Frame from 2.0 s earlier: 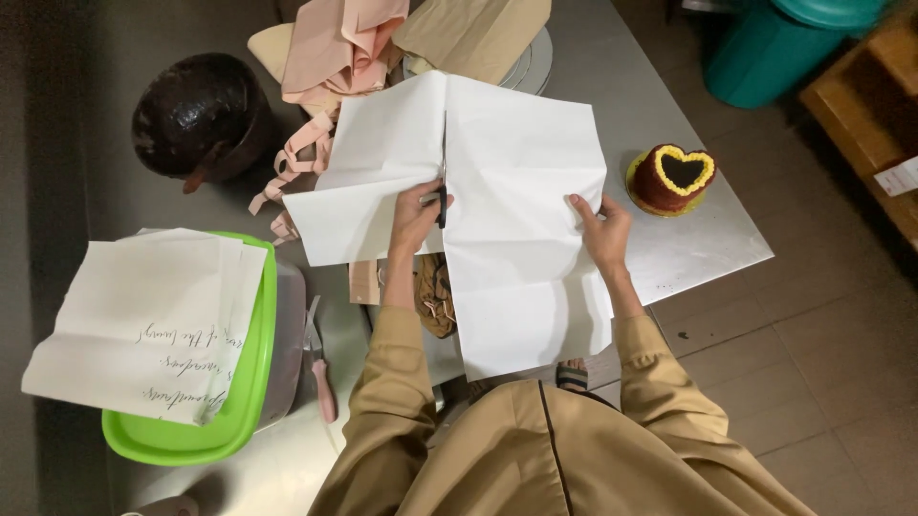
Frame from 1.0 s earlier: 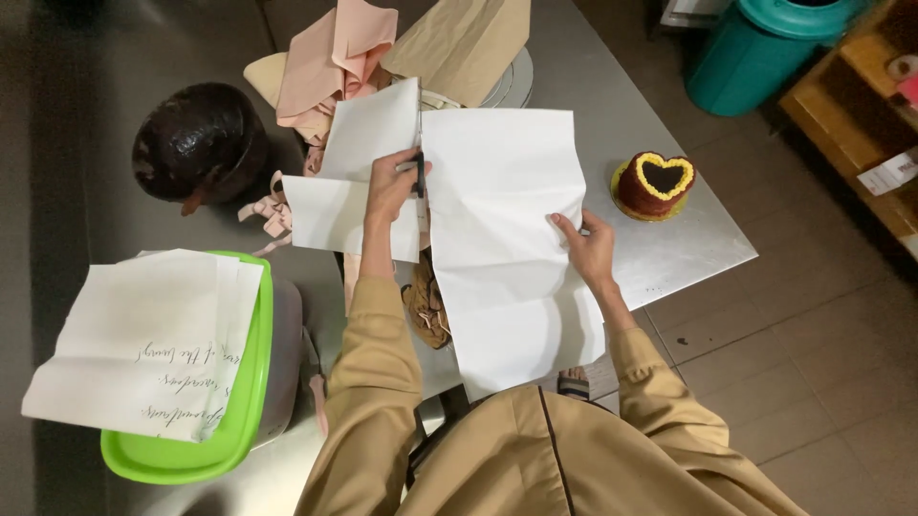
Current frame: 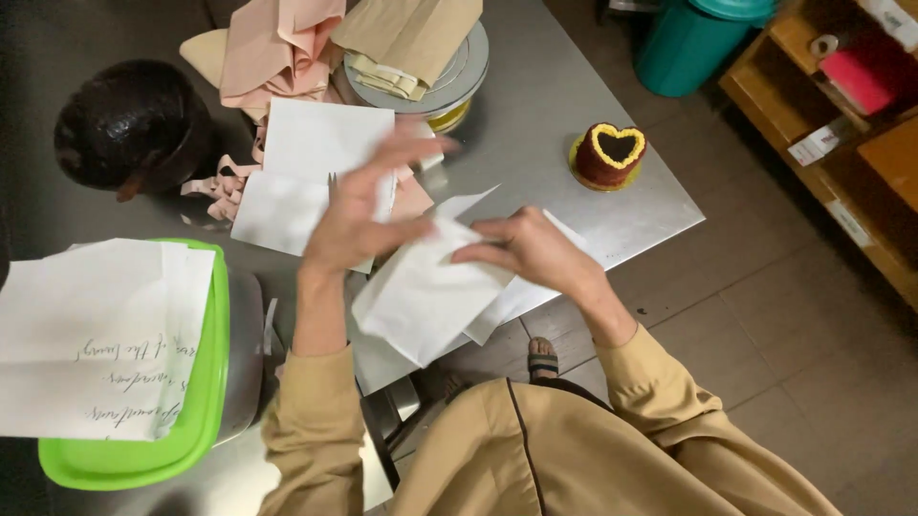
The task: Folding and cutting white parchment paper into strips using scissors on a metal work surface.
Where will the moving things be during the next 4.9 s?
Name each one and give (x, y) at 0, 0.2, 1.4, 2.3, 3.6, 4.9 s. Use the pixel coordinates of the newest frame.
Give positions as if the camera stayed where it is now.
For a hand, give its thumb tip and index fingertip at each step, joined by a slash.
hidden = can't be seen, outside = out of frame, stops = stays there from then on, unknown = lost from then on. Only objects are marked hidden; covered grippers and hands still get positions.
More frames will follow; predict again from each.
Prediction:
white printed paper strip: (445, 284) (449, 316) (471, 243) (465, 229) (554, 252) (586, 258)
left hand: (448, 231)/(444, 143) (474, 269)/(473, 245) (368, 111)/(359, 109) (521, 337)/(540, 312) (420, 291)/(437, 286) (431, 212)/(428, 226)
right hand: (451, 261)/(475, 266) (490, 279)/(514, 271) (639, 264)/(628, 271) (601, 242)/(607, 248) (695, 310)/(685, 300) (724, 269)/(722, 279)

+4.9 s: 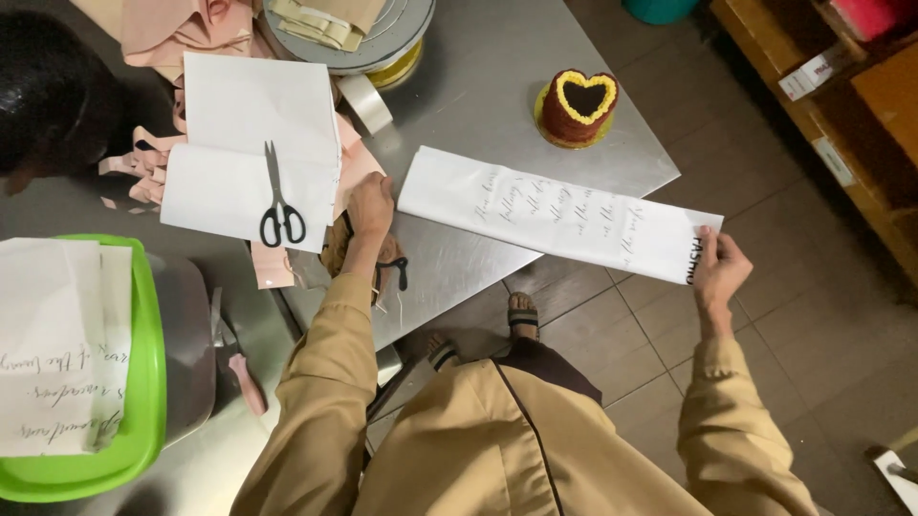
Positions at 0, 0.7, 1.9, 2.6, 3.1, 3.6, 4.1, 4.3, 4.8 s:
white printed paper strip: (556, 216) (558, 219) (539, 222) (541, 222) (532, 218) stops
left hand: (386, 175)/(384, 190) (416, 193)/(414, 190) (390, 195)/(384, 191) (392, 190)/(393, 174) (436, 189)/(395, 180) (434, 186)/(393, 177) (430, 186)/(390, 173) (430, 185)/(391, 173) (431, 187)/(403, 167)
right hand: (699, 225)/(697, 234) (703, 230)/(698, 240) (679, 225)/(676, 238) (682, 222)/(682, 233) (665, 231)/(663, 234) (663, 225)/(668, 227) (656, 234)/(672, 220) (663, 224)/(674, 215) (668, 226)/(678, 219)

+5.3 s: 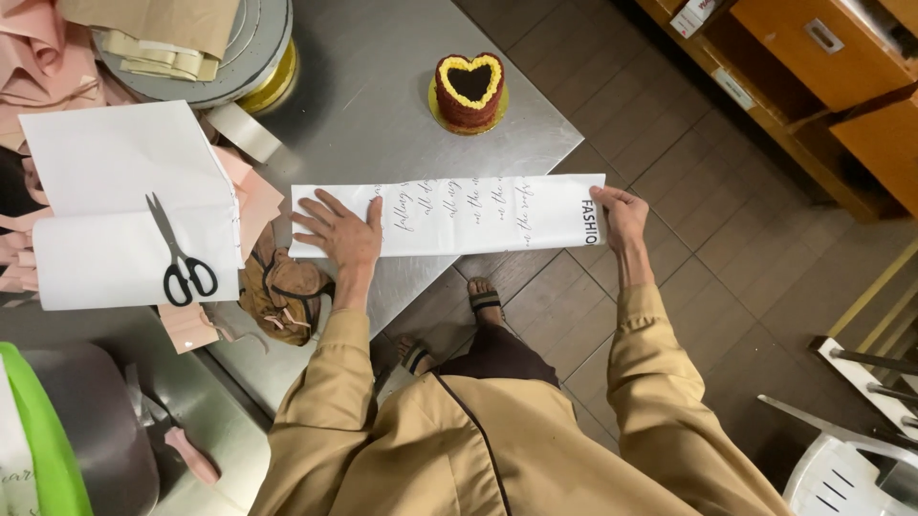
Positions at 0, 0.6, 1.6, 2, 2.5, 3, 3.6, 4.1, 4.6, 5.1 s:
white printed paper strip: (452, 215) (454, 221) (449, 219) (452, 220) (441, 217) (443, 218) (452, 218) (446, 219) (526, 247) (546, 231)
left hand: (377, 199)/(316, 195) (370, 203)/(316, 194) (373, 203)/(329, 192) (364, 208)/(329, 189) (377, 203)/(328, 188) (417, 225)/(391, 198) (356, 225)/(311, 202) (356, 224)/(311, 201) (414, 275)/(375, 254) (416, 290)/(428, 272)
right hand: (588, 191)/(593, 189) (591, 201)/(600, 193) (626, 193)/(626, 186) (385, 241)/(354, 216) (431, 220)/(450, 182) (408, 235)/(395, 194) (478, 209)/(492, 171) (478, 240)/(477, 241) (575, 244)/(577, 215) (592, 243)/(595, 176)

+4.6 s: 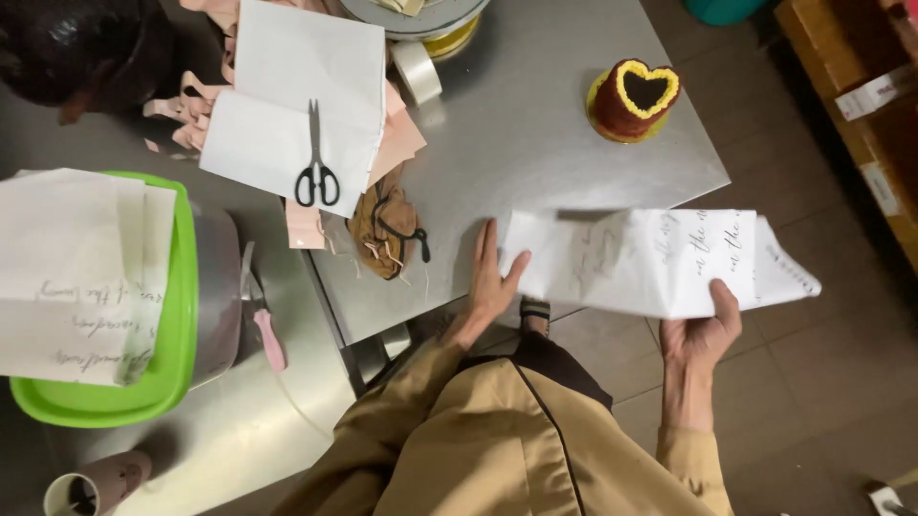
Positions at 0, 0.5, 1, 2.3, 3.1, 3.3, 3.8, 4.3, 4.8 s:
white printed paper strip: (660, 261) (710, 247) (702, 262) (487, 233) (500, 235) (499, 236) (491, 238) stops
left hand: (526, 252)/(494, 220) (532, 264)/(550, 252) (555, 273)/(561, 233) (379, 297)/(365, 297) (385, 291)/(376, 288) (381, 298)/(373, 297) (385, 298)/(375, 300) (375, 293)/(365, 293) (558, 286)/(524, 241)
right hand: (723, 273)/(724, 247) (774, 271)/(784, 211) (788, 284)/(771, 226) (633, 176)/(640, 170) (455, 251)/(480, 212) (464, 256)/(485, 207) (612, 202)/(626, 164) (530, 228)/(553, 183) (524, 237)/(545, 183)

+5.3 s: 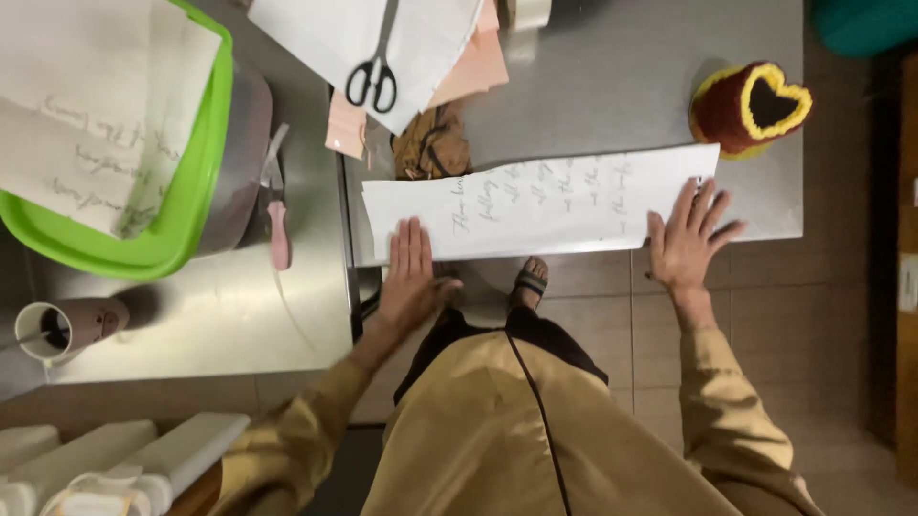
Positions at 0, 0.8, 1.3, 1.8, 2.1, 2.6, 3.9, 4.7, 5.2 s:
white printed paper strip: (542, 205) (532, 210) (537, 210) (530, 236) (607, 263) (648, 261) (467, 232) (400, 148) (542, 205)
left hand: (465, 286)/(432, 228) (445, 266)/(413, 214) (406, 238)/(391, 233) (325, 297)/(321, 295) (288, 278)/(288, 286) (450, 210)/(462, 184) (428, 172)/(448, 143) (307, 52)/(362, 79) (586, 24)/(643, 129)
right hand: (643, 211)/(682, 175) (726, 234)/(766, 207) (550, 243)/(533, 251) (588, 234)/(593, 242) (662, 227)/(672, 238) (679, 234)/(697, 237) (721, 285)/(712, 251) (708, 385)/(711, 385) (534, 245)/(557, 210)

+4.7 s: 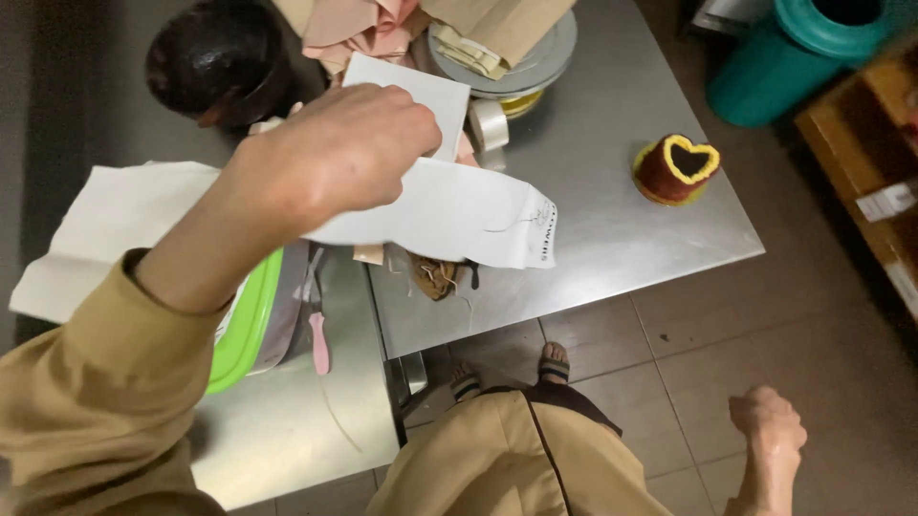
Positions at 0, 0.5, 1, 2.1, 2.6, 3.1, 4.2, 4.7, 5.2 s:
white printed paper strip: (423, 208) (526, 222) (594, 259) (641, 263) (628, 260) (644, 247) (659, 248) (639, 257) (566, 230)
left hand: (364, 156)/(395, 168) (513, 93)/(553, 131) (625, 83)/(631, 65) (637, 201)/(637, 172) (633, 188)/(615, 178) (662, 189)/(645, 183) (647, 160)/(618, 212) (673, 211)/(678, 177) (607, 117)/(618, 109)
right hand: (738, 399)/(743, 401) (532, 273)/(543, 243) (645, 343)/(645, 351) (664, 228)/(671, 229) (657, 220)/(660, 221) (670, 216)/(675, 216) (783, 176)/(768, 175) (681, 187)/(674, 181) (606, 221)/(606, 215)

